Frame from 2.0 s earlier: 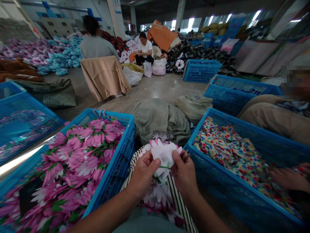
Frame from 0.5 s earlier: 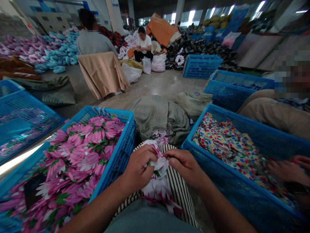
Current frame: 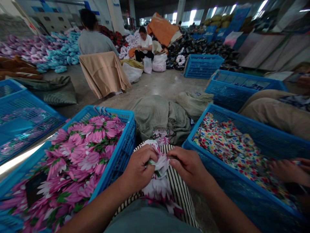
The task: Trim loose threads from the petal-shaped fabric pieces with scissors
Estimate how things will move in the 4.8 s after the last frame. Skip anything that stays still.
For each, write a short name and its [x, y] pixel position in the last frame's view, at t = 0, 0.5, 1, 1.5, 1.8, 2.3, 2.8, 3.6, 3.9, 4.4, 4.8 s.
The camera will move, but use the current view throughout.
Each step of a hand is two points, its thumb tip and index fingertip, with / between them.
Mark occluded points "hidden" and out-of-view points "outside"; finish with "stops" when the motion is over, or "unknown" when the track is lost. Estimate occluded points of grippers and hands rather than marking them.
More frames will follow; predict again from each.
pink and white fabric petal piece: [160, 162] [161, 164] [161, 161] [160, 155] [159, 160] [162, 164] [163, 164] [160, 165] [160, 164] [161, 161] [160, 154]
small dark thread scissors: [168, 157] [168, 158] hidden hidden hidden hidden hidden hidden hidden hidden [180, 157]
left hand: [150, 163]/[157, 165] [151, 163]/[158, 166] [153, 162]/[161, 163] [148, 158]/[156, 157] [152, 156]/[155, 156] [161, 161]/[159, 156] [155, 155]/[153, 156] [154, 170]/[158, 175] [152, 170]/[158, 176] [154, 155]/[150, 154] [151, 151]/[146, 148]
right hand: [170, 160]/[167, 159] [169, 161]/[169, 162] [169, 156]/[167, 154] [176, 154]/[174, 158] [165, 167]/[162, 171] [170, 156]/[171, 163] [173, 153]/[174, 161] [167, 171]/[167, 174] [163, 171]/[168, 178] [171, 159]/[173, 164] [171, 157]/[166, 155]

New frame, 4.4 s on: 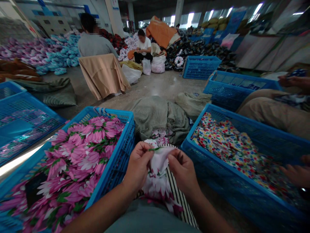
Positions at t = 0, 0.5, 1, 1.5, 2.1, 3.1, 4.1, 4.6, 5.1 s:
pink and white fabric petal piece: [160, 159] [159, 152] [159, 154] [159, 156] [88, 136] hidden hidden hidden hidden
pink and white fabric petal piece: hidden hidden hidden hidden [157, 161] [161, 158] [158, 164] [159, 166] [158, 167]
small dark thread scissors: hidden [178, 154] [180, 155] [183, 157] [180, 156] hidden [167, 157] stops
left hand: [153, 152]/[149, 151] [150, 149]/[145, 147] [155, 151]/[151, 148] [151, 147]/[155, 147] [87, 126]/[87, 131] [156, 155]/[158, 148] [158, 152]/[155, 157] [160, 153]/[157, 159] [157, 152]/[155, 159]
right hand: [169, 156]/[172, 161] [169, 154]/[165, 153] [166, 153]/[166, 156] [173, 155]/[172, 160] [174, 152]/[175, 160] [165, 148]/[164, 141] [169, 156]/[164, 161] [166, 156]/[164, 166] [165, 159]/[163, 156]

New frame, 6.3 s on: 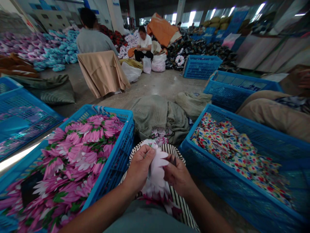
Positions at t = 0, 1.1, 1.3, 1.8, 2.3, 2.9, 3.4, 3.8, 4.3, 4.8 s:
small dark thread scissors: [170, 159] [172, 159] [172, 158] [170, 159] [171, 159] [174, 160] [176, 153] hidden hidden hidden
left hand: [154, 149]/[152, 156] [155, 151]/[153, 156] [155, 152]/[154, 157] [156, 153]/[155, 156] [161, 159]/[157, 161] [148, 146]/[154, 152] unknown
right hand: [165, 160]/[161, 160] [163, 160]/[160, 161] [163, 160]/[159, 160] [159, 160]/[159, 165] [159, 160]/[160, 166] [165, 161]/[165, 166] [168, 152]/[170, 159] [164, 156]/[165, 155] [172, 155]/[170, 152] [174, 156]/[167, 158]

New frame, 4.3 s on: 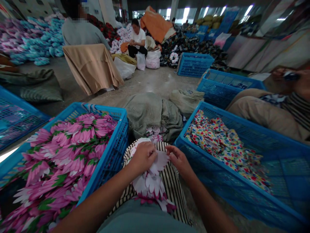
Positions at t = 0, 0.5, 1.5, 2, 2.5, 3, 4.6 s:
pink and white fabric petal piece: [158, 161] [157, 168] [160, 173] [160, 171] [160, 169] [161, 171] [155, 163]
small dark thread scissors: hidden hidden [170, 157] [169, 156] [169, 156] [174, 153] hidden
left hand: [157, 153]/[157, 156] [156, 152]/[153, 156] [157, 155]/[153, 163] [156, 156]/[154, 164] [156, 155]/[153, 164] [158, 157]/[154, 165] [151, 154]/[149, 151]
right hand: [167, 153]/[165, 150] [168, 155]/[162, 156] [173, 158]/[167, 157] [168, 160]/[163, 156] [170, 159]/[165, 154] [174, 155]/[169, 151] unknown

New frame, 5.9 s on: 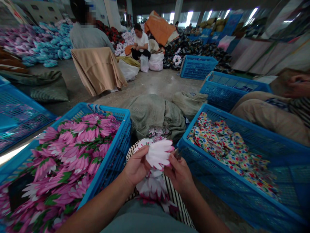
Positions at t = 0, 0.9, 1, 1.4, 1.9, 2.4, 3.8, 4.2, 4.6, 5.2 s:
pink and white fabric petal piece: [159, 153] [160, 157] [156, 162] [152, 158] [82, 144] hidden hidden hidden hidden hidden
pink and white fabric petal piece: hidden hidden hidden hidden [158, 161] [165, 152] [161, 160] [160, 161] stops
small dark thread scissors: [177, 155] [174, 160] [174, 161] [172, 163] [177, 159] [179, 153] [168, 162] [167, 162] [173, 164] hidden
left hand: [153, 148]/[154, 147] [163, 158]/[162, 162] [161, 157]/[159, 159] [145, 140]/[151, 146] [85, 138]/[79, 141] [156, 171]/[161, 154] [156, 160]/[162, 153] [157, 161]/[164, 153] [157, 160]/[162, 156] [155, 156]/[153, 151]
right hand: [168, 155]/[169, 160] [164, 158]/[167, 169] [163, 162]/[164, 172] [164, 162]/[164, 175] [170, 158]/[172, 163] [170, 153]/[172, 156] [167, 166]/[166, 165] [166, 165]/[168, 170] [174, 164]/[170, 166] [164, 161]/[161, 158]

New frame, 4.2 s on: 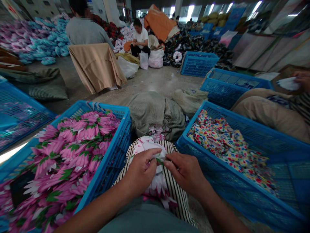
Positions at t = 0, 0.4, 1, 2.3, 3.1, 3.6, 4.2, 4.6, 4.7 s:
pink and white fabric petal piece: [160, 159] [159, 159] [159, 161] [158, 177] [157, 163] [156, 160] [158, 155] [158, 158] [160, 162]
small dark thread scissors: [166, 159] [173, 162] hidden hidden [168, 163] [184, 155] [177, 155] [175, 156] [174, 157]
left hand: [156, 159]/[163, 150] [157, 157]/[162, 154] [155, 153]/[153, 148] [159, 157]/[157, 159] [149, 162]/[155, 164] [150, 157]/[151, 161] [155, 146]/[154, 143] [154, 149]/[151, 145] [157, 156]/[153, 152]
right hand: [165, 162]/[168, 167] [174, 162]/[169, 164] [163, 158]/[160, 155] [164, 155]/[162, 153] [169, 168]/[165, 166] [183, 152]/[174, 155] [167, 155]/[165, 157] [165, 160]/[163, 162] [163, 159]/[163, 159]

